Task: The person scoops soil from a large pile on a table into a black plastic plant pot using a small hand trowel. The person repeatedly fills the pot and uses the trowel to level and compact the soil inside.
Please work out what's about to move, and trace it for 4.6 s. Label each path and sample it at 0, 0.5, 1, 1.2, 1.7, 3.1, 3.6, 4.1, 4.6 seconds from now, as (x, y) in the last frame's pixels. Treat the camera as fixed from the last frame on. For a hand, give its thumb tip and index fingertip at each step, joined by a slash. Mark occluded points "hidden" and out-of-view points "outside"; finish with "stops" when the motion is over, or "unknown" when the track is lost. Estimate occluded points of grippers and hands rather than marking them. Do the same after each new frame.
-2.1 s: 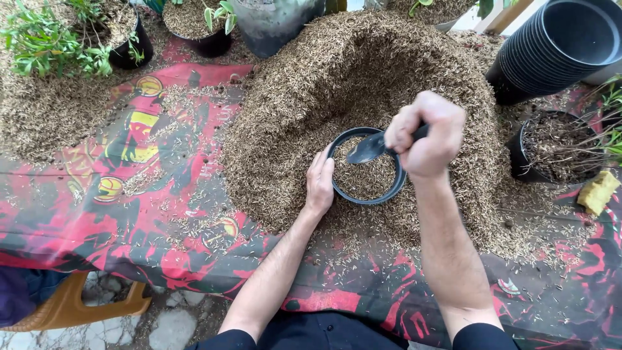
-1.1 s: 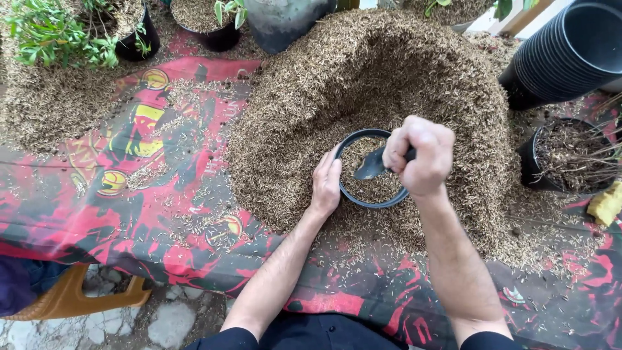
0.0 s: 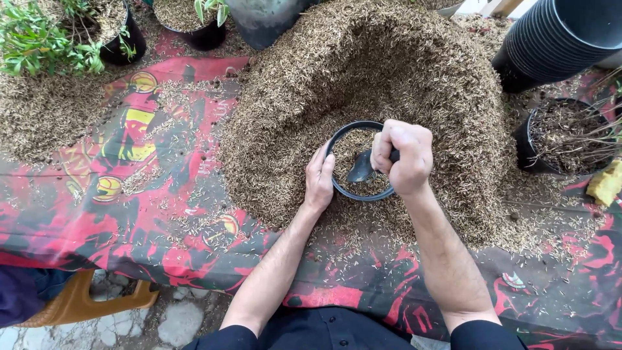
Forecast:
small dark hand trowel: (371, 162) (401, 168) (374, 164) (388, 168) (385, 173) (420, 172) (404, 158) (409, 148) (366, 138)
right hand: (388, 130)/(386, 161) (451, 138)/(438, 167) (398, 134)/(392, 163) (427, 141)/(415, 167) (407, 149)/(402, 179) (470, 150)/(453, 174) (435, 131)/(426, 157) (456, 121)/(442, 150) (382, 109)/(378, 139)

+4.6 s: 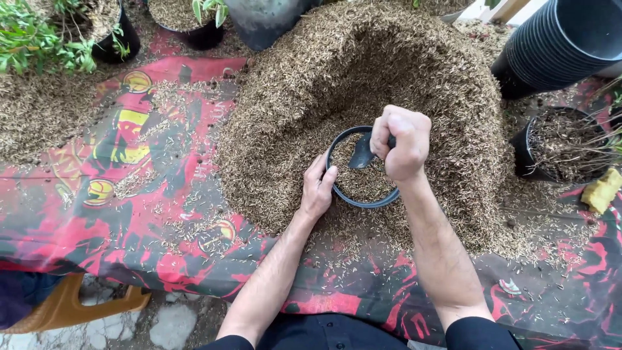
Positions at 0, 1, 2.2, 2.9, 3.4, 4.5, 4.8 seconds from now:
small dark hand trowel: (370, 147) (388, 151) (428, 164) (429, 171) (410, 180) (411, 189) (376, 186)
right hand: (387, 118)/(382, 148) (416, 125)/(405, 153) (490, 144)/(463, 169) (491, 153)/(465, 176) (447, 157)/(432, 183) (461, 178)/(441, 206) (390, 175)/(386, 203)

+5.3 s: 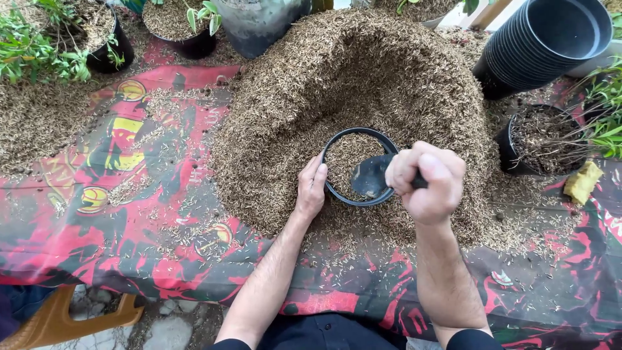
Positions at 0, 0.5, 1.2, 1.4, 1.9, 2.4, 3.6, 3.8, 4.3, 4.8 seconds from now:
small dark hand trowel: (383, 175) (353, 170) (351, 160) (350, 159) (366, 142) (357, 146) (388, 151) (381, 151) (423, 154) (331, 151)
left hand: (321, 166)/(329, 150) (323, 163)/(331, 150) (323, 163)/(331, 150) (323, 164)/(331, 152) (324, 165)/(332, 152) (323, 165)/(333, 162) (322, 167)/(332, 160) (324, 164)/(334, 160) (351, 170)/(360, 168) (332, 162)/(338, 168)
right hand: (421, 157)/(410, 185) (361, 148)/(365, 181) (369, 134)/(365, 165) (361, 131)/(360, 163) (400, 108)/(390, 141) (380, 113)/(374, 143) (423, 122)/(411, 150) (404, 118)/(398, 148) (501, 175)/(448, 178) (386, 187)/(376, 190)

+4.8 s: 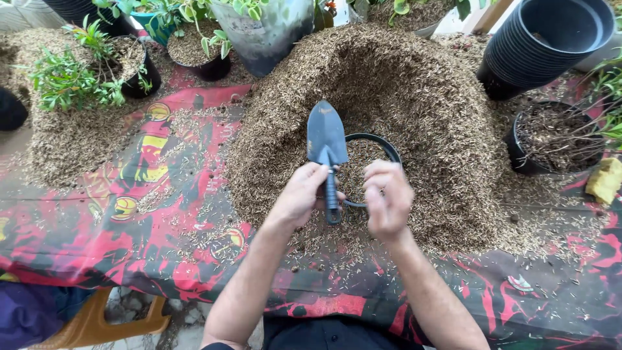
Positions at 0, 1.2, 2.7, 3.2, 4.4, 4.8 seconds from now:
small dark hand trowel: (328, 156) (280, 176) (296, 167) (316, 162) (302, 168) (292, 162)
left hand: (328, 166)/(335, 172) (271, 187)/(262, 191) (291, 178)/(287, 178) (303, 180)/(300, 171) (298, 177)/(294, 180) (283, 176)/(281, 176)
right hand: (373, 186)/(365, 189) (378, 167)/(384, 162) (387, 170)/(396, 156) stops

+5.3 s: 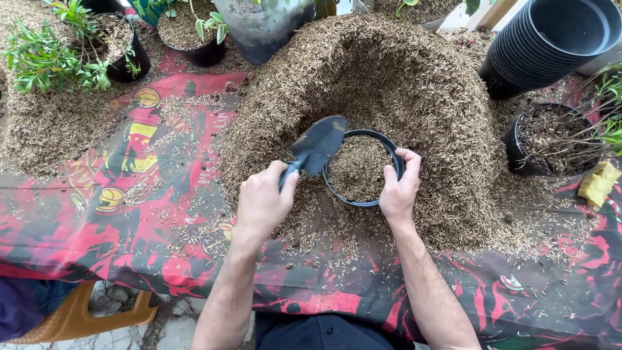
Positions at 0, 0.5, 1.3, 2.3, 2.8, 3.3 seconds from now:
small dark hand trowel: (311, 154) (296, 171) (293, 162) (291, 176) (307, 157) (296, 154)
left hand: (294, 175)/(289, 173) (291, 181)/(283, 183) (285, 175)/(282, 179) (282, 192)/(275, 198) (307, 168)/(300, 173) (286, 171)/(285, 174)

